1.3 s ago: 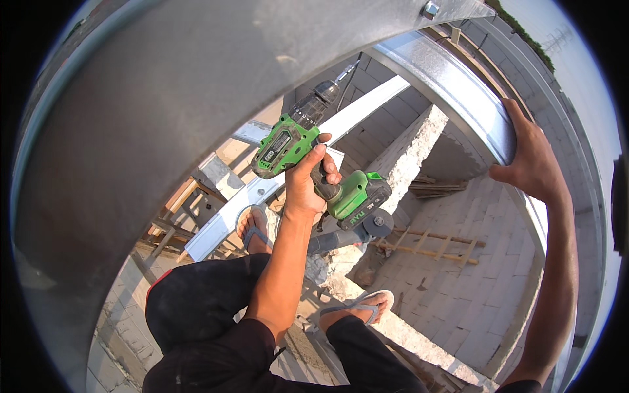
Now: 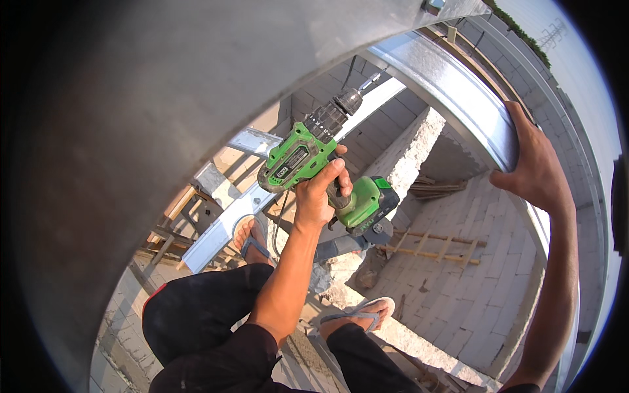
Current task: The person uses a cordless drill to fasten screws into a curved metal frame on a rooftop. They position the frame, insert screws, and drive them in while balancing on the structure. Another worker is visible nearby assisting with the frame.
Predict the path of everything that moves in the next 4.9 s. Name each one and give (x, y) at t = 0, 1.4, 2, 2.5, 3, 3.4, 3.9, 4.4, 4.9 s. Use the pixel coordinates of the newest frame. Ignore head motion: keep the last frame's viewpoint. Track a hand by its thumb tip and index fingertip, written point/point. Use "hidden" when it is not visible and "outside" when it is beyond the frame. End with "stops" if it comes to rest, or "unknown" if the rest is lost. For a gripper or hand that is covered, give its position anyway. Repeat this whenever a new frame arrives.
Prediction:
right hand: (506, 177)/(512, 103) (498, 168)/(511, 98) (504, 173)/(514, 101) (496, 165)/(511, 102) (500, 164)/(513, 102) (499, 166)/(511, 102) (505, 173)/(514, 101) stops

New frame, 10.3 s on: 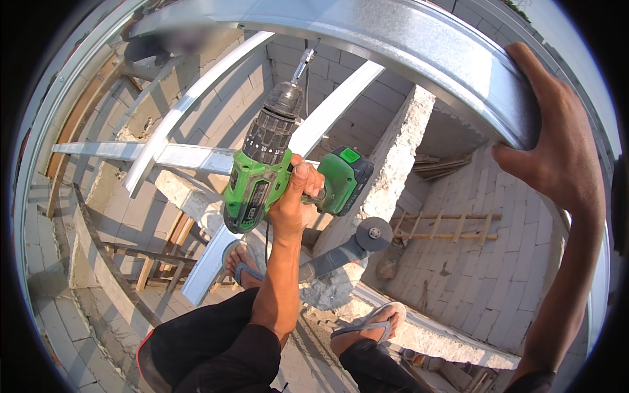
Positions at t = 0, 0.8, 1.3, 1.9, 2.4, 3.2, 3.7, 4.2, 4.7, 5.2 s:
green cordless drill: (277, 179) (276, 179) (279, 178) (282, 177) (288, 176) (288, 178) (264, 183) (290, 248) (280, 239) (268, 239)
small metal screw: (316, 45) (317, 44) (316, 46) (316, 45) (317, 45) (318, 44) (315, 60) (378, 220) (399, 180) hidden
left hand: (301, 164)/(302, 165) (302, 163)/(302, 166) (300, 163)/(306, 163) (300, 163)/(308, 165) (305, 163)/(313, 167) (308, 162)/(315, 166) (263, 184)/(291, 156) (297, 259)/(321, 246) (289, 241)/(304, 228) (272, 235)/(291, 223)
right hand: (528, 150)/(522, 50) (526, 148)/(521, 51) (527, 149)/(522, 52) (523, 150)/(521, 49) (524, 151)/(518, 52) (524, 149)/(519, 51) (493, 132)/(506, 34) (380, 237)/(371, 215) (402, 182)/(399, 175) (421, 199)/(426, 185)

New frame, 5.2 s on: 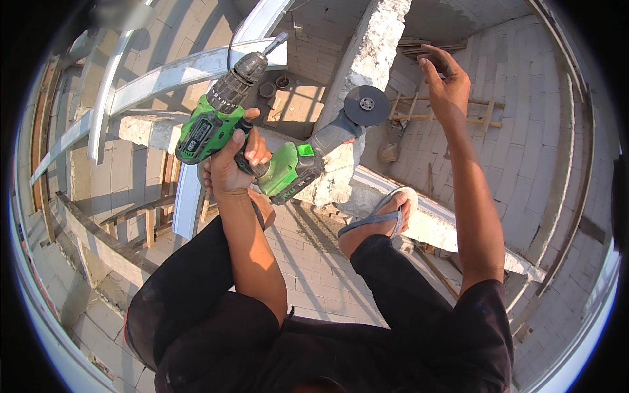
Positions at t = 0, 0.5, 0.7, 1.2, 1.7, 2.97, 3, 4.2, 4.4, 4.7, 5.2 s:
green cordless drill: (232, 137) (234, 140) (241, 138) (258, 139) (270, 137) (201, 104) (196, 100) (212, 62) (214, 61) (207, 64) (235, 53)
small metal screw: hidden hidden hidden (396, 80) (378, 70) outside outside hidden hidden hidden hidden
left hand: (235, 131)/(258, 110) (238, 133)/(263, 109) (247, 138)/(271, 115) (263, 145)/(290, 122) (278, 148)/(307, 129) (202, 101)/(226, 77) (194, 94)/(217, 69) (225, 47)/(246, 29) (226, 45)/(246, 28) (219, 47)/(238, 29) (253, 32)/(266, 29)
right hand: (420, 62)/(425, 47) (341, 189)/(335, 180) (340, 192)/(333, 184) (396, 83)/(391, 80) (384, 68)/(380, 65) unknown

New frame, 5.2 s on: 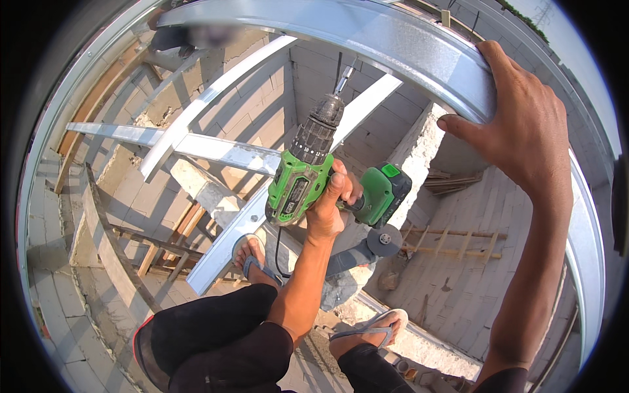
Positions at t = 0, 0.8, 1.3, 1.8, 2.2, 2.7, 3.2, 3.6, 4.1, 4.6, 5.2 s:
left hand: (336, 175)/(341, 172) (329, 168)/(340, 168) (329, 165)/(340, 167) (331, 164)/(342, 168) (337, 165)/(346, 169) (333, 164)/(344, 169) stops
right hand: (464, 125)/(482, 49) (465, 121)/(481, 50) (466, 116)/(482, 46) (468, 117)/(484, 48) (470, 114)/(486, 45) (471, 114)/(485, 47) (471, 113)/(486, 47) (471, 113)/(487, 45) (471, 112)/(490, 44) stops

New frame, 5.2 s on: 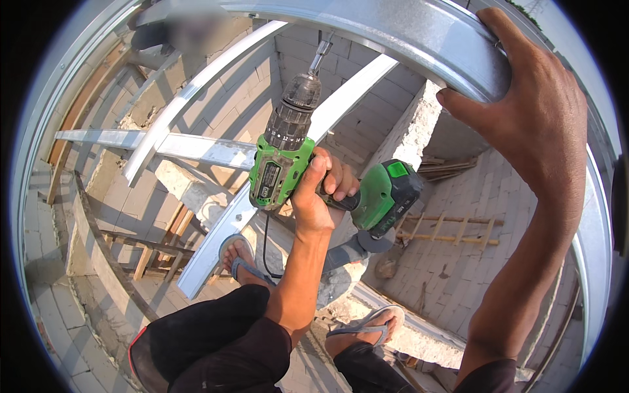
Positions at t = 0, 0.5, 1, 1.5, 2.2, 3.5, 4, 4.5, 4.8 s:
green cordless drill: (302, 171) (300, 169) (305, 165) (305, 166) (255, 250) (278, 250) stops
small metal screw: hidden hidden hidden hidden hidden (421, 203) (420, 210) (415, 212) (411, 212)
left hand: (314, 155)/(327, 165) (313, 155)/(327, 161) (314, 147)/(330, 154) (314, 149)/(335, 138) (246, 237)/(264, 208) (277, 242)/(295, 221) (275, 241)/(293, 221) (288, 246)/(302, 225) (288, 245)/(302, 225)
right hand: (468, 93)/(494, 18) (465, 89)/(496, 15) (462, 88)/(500, 16) (446, 105)/(495, 31) (485, 147)/(522, 95) (428, 206)/(420, 199) (426, 209)/(417, 205) (424, 209)/(414, 209) (420, 211)/(411, 210)

